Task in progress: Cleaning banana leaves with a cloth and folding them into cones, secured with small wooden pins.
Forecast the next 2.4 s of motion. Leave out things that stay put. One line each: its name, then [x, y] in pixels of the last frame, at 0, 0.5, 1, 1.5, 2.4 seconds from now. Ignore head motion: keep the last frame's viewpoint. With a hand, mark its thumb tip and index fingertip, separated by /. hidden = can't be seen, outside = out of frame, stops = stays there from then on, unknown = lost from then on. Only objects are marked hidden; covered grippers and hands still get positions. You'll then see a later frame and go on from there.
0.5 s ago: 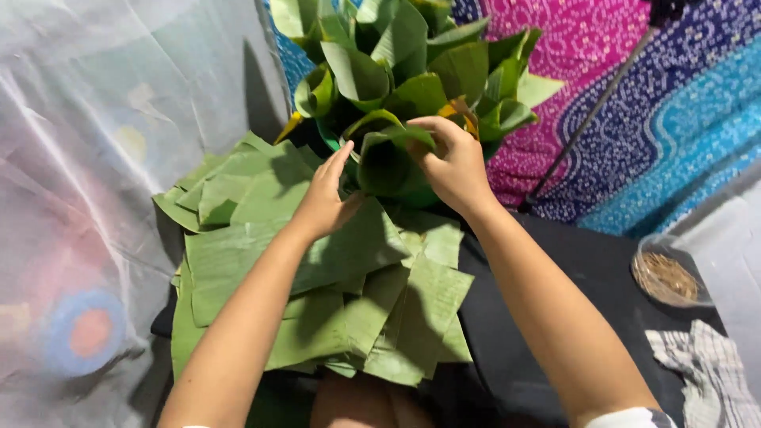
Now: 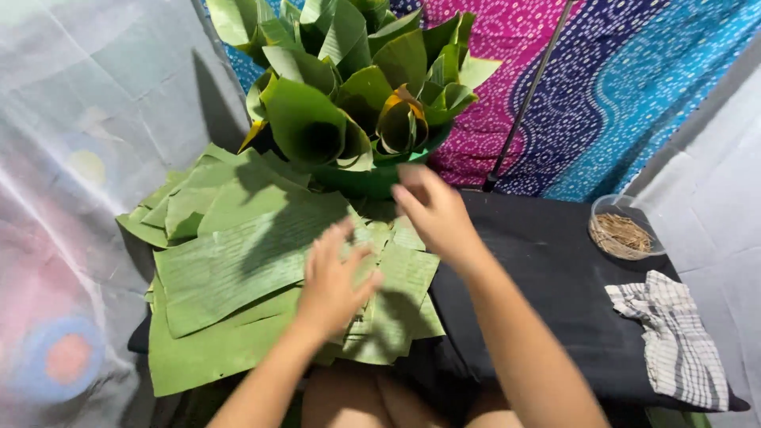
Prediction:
small rectangular banana leaf piece: [396, 300] [394, 291] [410, 300] [408, 282] [409, 288]
left hand: [382, 274]/[370, 252] [380, 301]/[374, 271] [379, 303]/[372, 273] [393, 336]/[397, 298] [371, 337]/[387, 294]
right hand: [393, 191]/[398, 178] [410, 279]/[419, 289] [446, 279]/[439, 288] [447, 265]/[431, 262] [435, 294]/[432, 297]

